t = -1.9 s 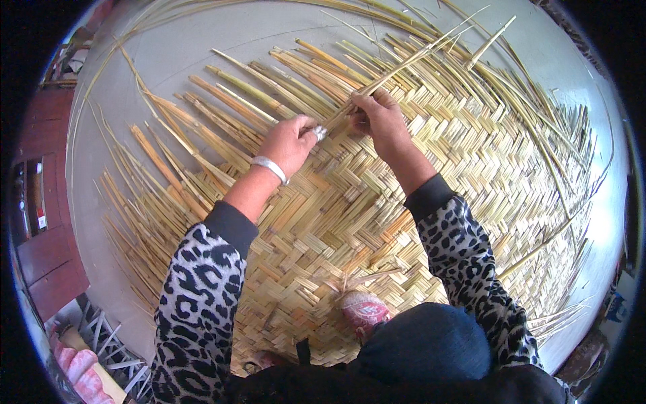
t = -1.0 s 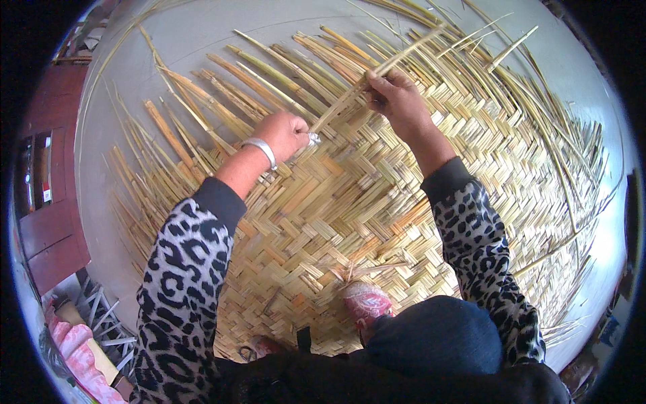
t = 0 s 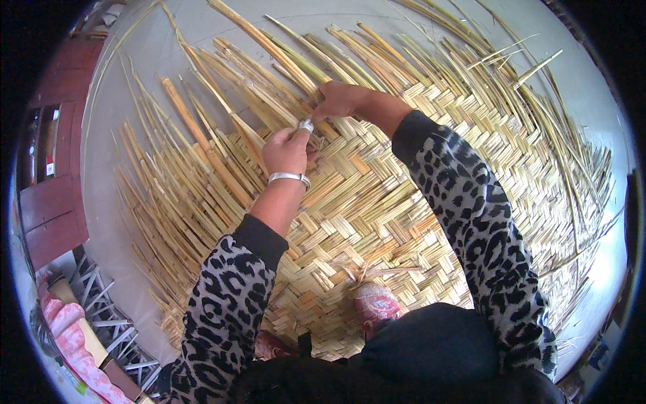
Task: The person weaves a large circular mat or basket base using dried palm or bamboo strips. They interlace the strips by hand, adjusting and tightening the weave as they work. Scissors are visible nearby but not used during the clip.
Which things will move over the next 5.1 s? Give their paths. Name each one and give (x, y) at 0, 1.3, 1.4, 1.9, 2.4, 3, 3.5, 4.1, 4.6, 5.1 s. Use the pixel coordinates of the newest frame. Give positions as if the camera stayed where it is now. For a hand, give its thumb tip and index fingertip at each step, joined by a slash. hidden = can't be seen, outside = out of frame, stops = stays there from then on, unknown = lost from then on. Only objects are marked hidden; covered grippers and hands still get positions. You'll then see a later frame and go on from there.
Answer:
bamboo weaving strip: (295, 119) (343, 113) (343, 113) (372, 101) (349, 86) (344, 84) (342, 86) stops
left hand: (307, 126)/(307, 131) (321, 133)/(327, 124) (322, 132)/(327, 122) (345, 113)/(338, 95) (358, 108)/(357, 115) stops
right hand: (308, 122)/(318, 108) (350, 102)/(347, 98) (354, 104)/(351, 99) (392, 90)/(384, 86) (377, 74)/(371, 71) (360, 67)/(365, 67) (355, 67)/(355, 61) (370, 61)/(377, 55) (368, 65)/(363, 57) (359, 86)/(359, 74)

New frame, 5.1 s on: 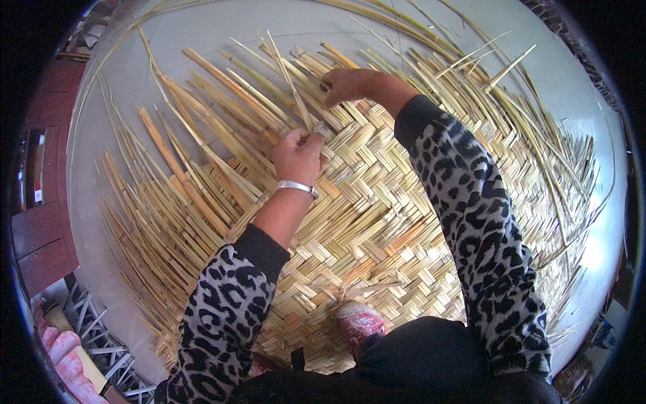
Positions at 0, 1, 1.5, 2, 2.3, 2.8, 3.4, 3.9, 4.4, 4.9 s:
bamboo weaving strip: (304, 113) (338, 104) (351, 110) (374, 101) (384, 92) (350, 79) (352, 92) (362, 113) hidden hidden
left hand: (320, 135)/(320, 142) (327, 126)/(325, 124) (333, 127)/(331, 129) (351, 113)/(348, 103) (370, 105)/(365, 102) (360, 100)/(360, 105) (356, 102)/(356, 104) (353, 122)/(349, 108) (363, 142)/(357, 122) (362, 143)/(359, 120)
right hand: (326, 108)/(326, 94) (329, 97)/(327, 95) (358, 96)/(357, 92) (384, 90)/(381, 84) (407, 79)/(398, 76) (353, 80)/(354, 70) (359, 86)/(356, 76) (365, 91)/(365, 82) (365, 98)/(366, 91) (367, 103)/(365, 94)

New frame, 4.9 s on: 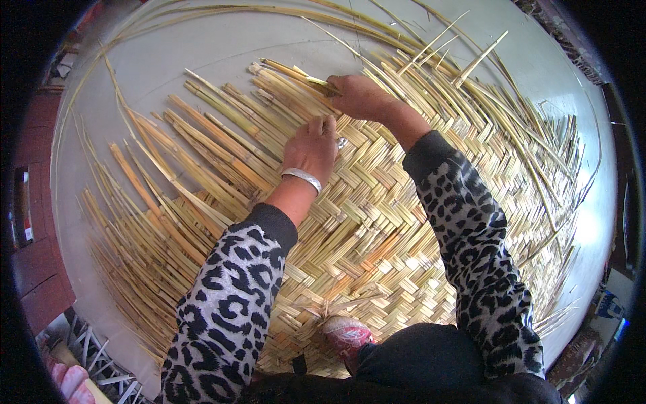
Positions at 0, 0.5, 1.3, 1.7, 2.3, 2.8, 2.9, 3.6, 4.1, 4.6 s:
thin bamboo strip: hidden hidden hidden hidden (533, 357) (555, 357) (562, 358) (557, 366) (557, 366) hidden
long flat bamboo strip: hidden hidden hidden hidden (527, 357) (527, 357) (527, 357) (518, 339) (538, 337) hidden
left hand: (332, 143)/(327, 119) (330, 188)/(327, 159) (292, 315)/(290, 297) (271, 313)/(268, 298) (279, 288)/(275, 271) (286, 274)/(282, 258) (288, 271)/(283, 254) (290, 263)/(284, 248) (295, 256)/(287, 242) (305, 231)/(345, 187)
right hand: (334, 100)/(331, 90) (330, 142)/(330, 114) (343, 242)/(346, 210) (458, 267)/(476, 258) (479, 324)/(478, 332) (492, 313)/(488, 314) (496, 312)/(493, 312) (484, 322)/(481, 328) (522, 306)/(521, 302) (374, 266)/(371, 255)

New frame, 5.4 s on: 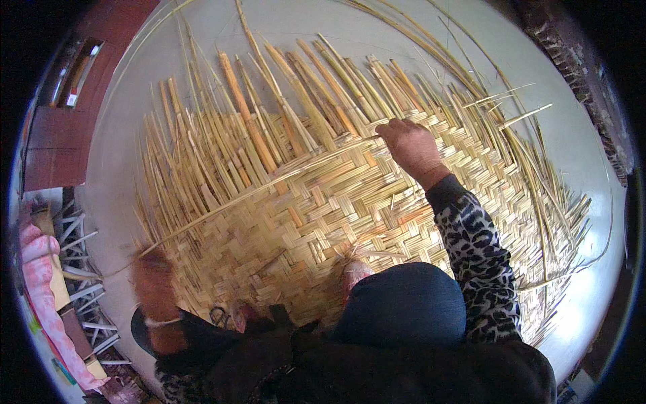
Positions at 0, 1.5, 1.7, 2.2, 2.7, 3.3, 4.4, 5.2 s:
long flat bamboo strip: (273, 182) (281, 233) (284, 235) (290, 240) (289, 233) (203, 204) (165, 182) (159, 194)
left hand: (133, 254)/(143, 246) (283, 219)/(281, 213) (285, 223)/(283, 216) (286, 222)/(281, 218) (284, 224)/(272, 227) (216, 205)/(211, 206) (210, 179)/(209, 178) (204, 181)/(207, 183)
right hand: (392, 139)/(384, 134) (326, 187)/(321, 192) (330, 185)/(326, 188) (330, 189)/(327, 193) (331, 184)/(328, 188) (294, 131)/(287, 135) (214, 173)/(216, 171) (218, 199)/(224, 194)

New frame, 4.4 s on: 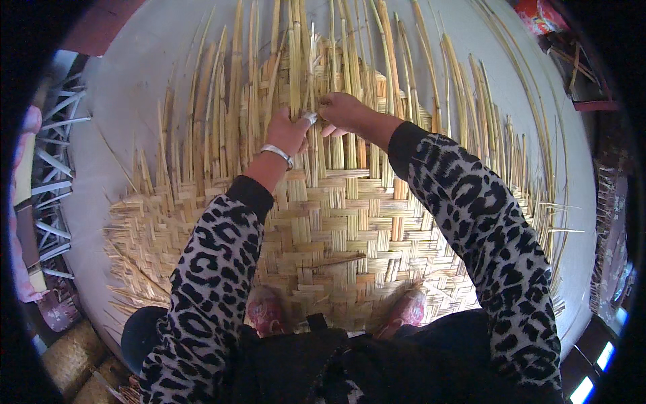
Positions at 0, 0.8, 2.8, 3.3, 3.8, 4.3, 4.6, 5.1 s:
long flat bamboo strip: (297, 91) (296, 95) (306, 146) (306, 130) (295, 126) (299, 111) (299, 113) (297, 118)
left hand: (309, 118)/(303, 116) (305, 118)/(302, 121) (309, 168)/(297, 167) (301, 157)/(301, 164) (291, 148)/(284, 139) (281, 143)/(284, 145) (302, 151)/(298, 157) (311, 149)/(302, 159)
right hand: (319, 115)/(317, 112) (310, 150)/(315, 147) (311, 154)/(315, 152) (311, 152)/(312, 150) (296, 132)/(305, 134) (303, 125)/(306, 128) (303, 125)/(308, 127) (296, 104)/(300, 105)

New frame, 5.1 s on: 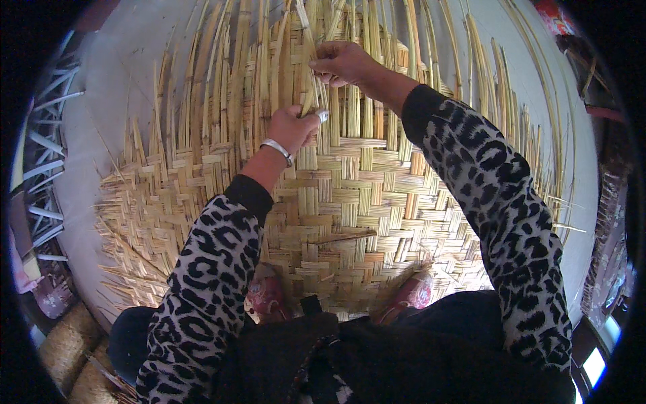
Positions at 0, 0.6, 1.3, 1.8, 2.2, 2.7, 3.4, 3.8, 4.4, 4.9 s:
long flat bamboo strip: (309, 81) (310, 83) (322, 85) (312, 67) (309, 58) (303, 42) (353, 53) (372, 102) (404, 129) (428, 134)
left hand: (322, 115)/(312, 125) (323, 114)/(315, 124) (322, 118)/(307, 111) (313, 104)/(315, 108) (318, 82)/(319, 90) (315, 72)/(317, 79) (337, 85)/(346, 84) (298, 111)/(296, 113) (290, 124)/(281, 123) (286, 122)/(275, 123)
right hand: (310, 65)/(314, 67) (316, 63)/(321, 66) (341, 54)/(342, 61) (395, 103)/(396, 107) (383, 91)/(385, 96) (384, 88)/(377, 85) (380, 26)/(366, 25) (432, 94)/(425, 94) (470, 137)/(458, 133) (496, 152)/(487, 145)

